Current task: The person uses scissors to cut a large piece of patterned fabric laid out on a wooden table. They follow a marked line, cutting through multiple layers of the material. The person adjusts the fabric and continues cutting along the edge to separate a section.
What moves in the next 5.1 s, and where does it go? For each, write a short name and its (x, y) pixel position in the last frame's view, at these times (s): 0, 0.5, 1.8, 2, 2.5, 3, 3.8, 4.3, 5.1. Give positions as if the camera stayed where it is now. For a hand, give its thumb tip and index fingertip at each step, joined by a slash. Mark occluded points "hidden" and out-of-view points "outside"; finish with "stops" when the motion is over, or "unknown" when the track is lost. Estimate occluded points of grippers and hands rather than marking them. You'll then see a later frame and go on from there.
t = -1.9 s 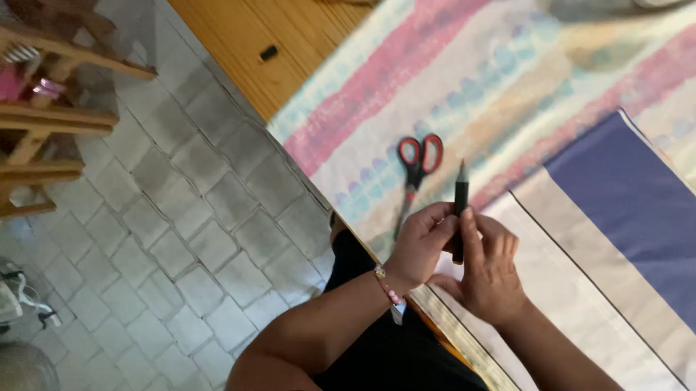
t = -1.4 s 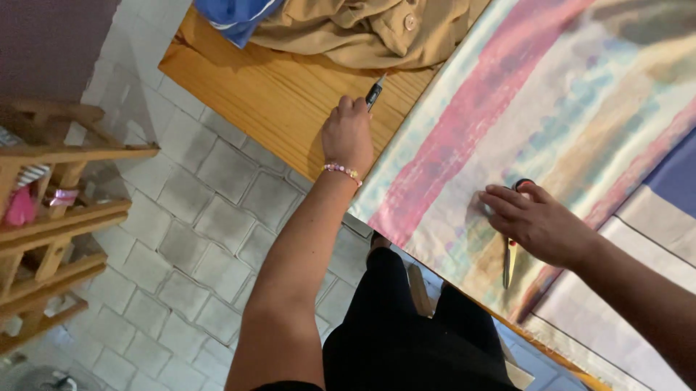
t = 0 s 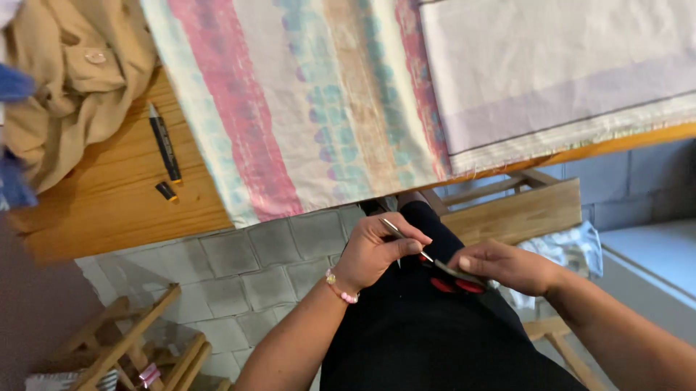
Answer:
red and black scissors: (431, 261) (473, 246) (466, 213) (463, 210) (466, 222) (465, 224) (459, 210) (463, 203) (458, 201)
pastel pink and teal patterned fabric: (310, 98) (310, 98) (310, 98) (310, 98) (315, 151) (316, 151) (314, 150) (311, 152) (307, 154)
left hand: (427, 248)/(427, 239) (433, 211)/(422, 207) (430, 178)/(432, 177) (430, 179)/(433, 175) (434, 173)/(431, 173) (436, 172)/(433, 181) (437, 172)/(431, 180) (433, 173)/(434, 180) (431, 176)/(435, 180)
right hand: (459, 260)/(453, 280) (474, 293)/(474, 277) (460, 248)/(462, 237) (457, 246)/(459, 232) (468, 260)/(460, 248) (463, 259)/(464, 251) (455, 244)/(457, 235) (460, 240)/(460, 233) (451, 237)/(454, 228)

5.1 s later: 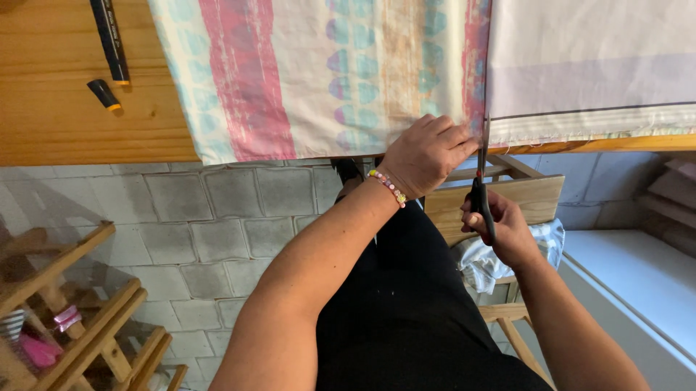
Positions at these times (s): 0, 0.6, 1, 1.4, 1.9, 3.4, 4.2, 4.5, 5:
right hand: (461, 216)/(463, 206) (457, 211)/(460, 205) (459, 213)/(464, 207) (460, 212)/(466, 206) (461, 213)/(464, 208) (459, 208)/(464, 206) (459, 208)/(464, 207) (459, 201)/(463, 201) (463, 203)/(469, 208)

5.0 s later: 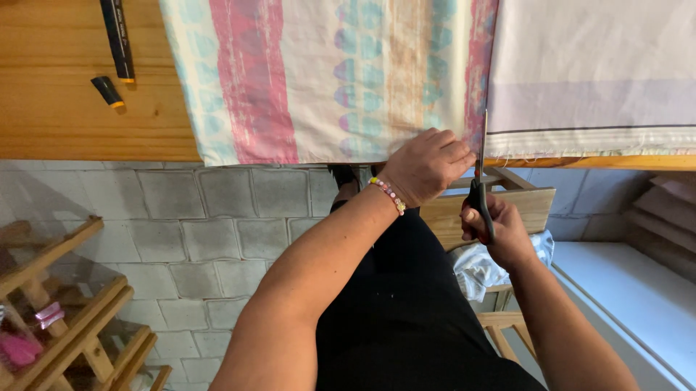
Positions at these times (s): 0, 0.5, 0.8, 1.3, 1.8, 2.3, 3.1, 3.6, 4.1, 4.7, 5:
red and black scissors: (478, 177) (480, 169) (480, 166) (480, 159) (483, 153) (485, 144) (488, 136) (486, 127) (491, 134) (491, 122) (490, 121)
pastel pink and teal patterned fabric: (336, 77) (335, 77) (334, 76) (333, 73) (333, 73) (331, 69) (331, 63) (331, 61) (333, 58) stops
right hand: (461, 213)/(466, 218) (464, 203)/(466, 209) (464, 200)/(466, 206) (467, 195)/(469, 203) (469, 187)/(472, 198) (473, 179)/(473, 190) (477, 168)/(479, 185) (473, 154)/(473, 184) (480, 163)/(468, 185) (480, 154)/(478, 176) (475, 152)/(484, 175)

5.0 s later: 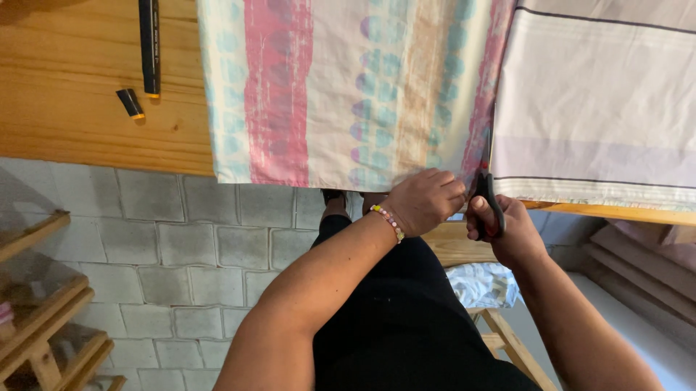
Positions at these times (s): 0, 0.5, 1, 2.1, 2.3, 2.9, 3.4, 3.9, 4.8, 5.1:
red and black scissors: (485, 168) (490, 184) (488, 164) (489, 152) (490, 146) (493, 135) (494, 127) (497, 118) (500, 106) (499, 105)
pastel pink and teal patterned fabric: (351, 95) (352, 91) (353, 88) (354, 79) (353, 79) (354, 75) (354, 73) (354, 71) stops
right hand: (471, 194)/(476, 214) (483, 214)/(472, 228) (475, 189)/(471, 207) (473, 176)/(475, 199) (479, 171)/(477, 190) (482, 160)/(475, 182) (480, 152)/(473, 175) (491, 145)/(480, 169) (485, 131)/(476, 158) (486, 133)/(478, 158)

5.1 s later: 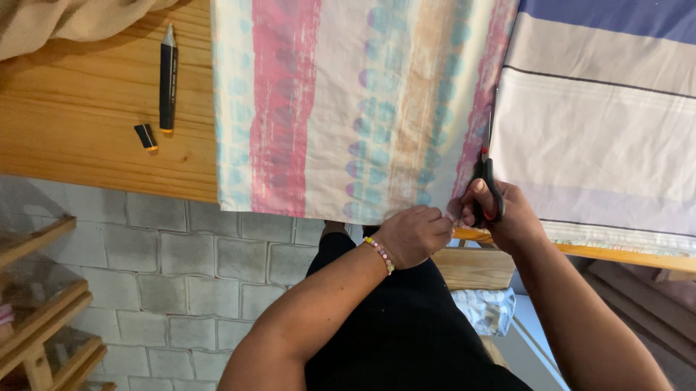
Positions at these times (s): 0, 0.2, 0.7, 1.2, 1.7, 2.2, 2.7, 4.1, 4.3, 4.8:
red and black scissors: (485, 153) (489, 145) (489, 136) (492, 127) (494, 119) (495, 112) (498, 103) (508, 93) (506, 93) (500, 97)
pastel pink and teal patterned fabric: (352, 111) (353, 111) (353, 110) (353, 109) (353, 105) (353, 103) (354, 101) (359, 44) stops
left hand: (446, 231)/(443, 235) (446, 230)/(443, 235) (447, 229)/(440, 237) (448, 229)/(440, 239) (449, 229)/(439, 239) (448, 228)/(439, 238) (445, 226)/(439, 237) (419, 247)/(488, 196) (427, 241)/(485, 189) (427, 241)/(484, 187)
right hand: (472, 178)/(465, 200) (473, 169)/(464, 191) (475, 159)/(466, 183) (479, 147)/(469, 173) (482, 139)/(469, 165) (486, 131)/(475, 159) (487, 123)/(477, 156) (489, 120)/(482, 149) (492, 123)/(487, 150) (482, 128)/(484, 149)

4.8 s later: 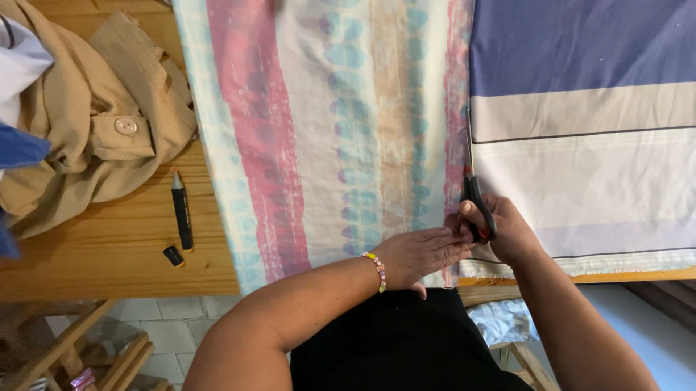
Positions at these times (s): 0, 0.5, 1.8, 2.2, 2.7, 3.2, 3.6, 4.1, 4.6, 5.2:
red and black scissors: (469, 172) (472, 161) (471, 141) (471, 133) (470, 121) (475, 108) (473, 98) (473, 86) (473, 73) (472, 63)
right hand: (457, 203)/(463, 218) (454, 191)/(462, 209) (460, 168)/(462, 189) (461, 158)/(462, 183) (464, 147)/(462, 173) (467, 133)/(464, 161) (463, 122)/(461, 154) (464, 108)/(460, 140) (464, 97)/(462, 130) (460, 87)/(461, 120)

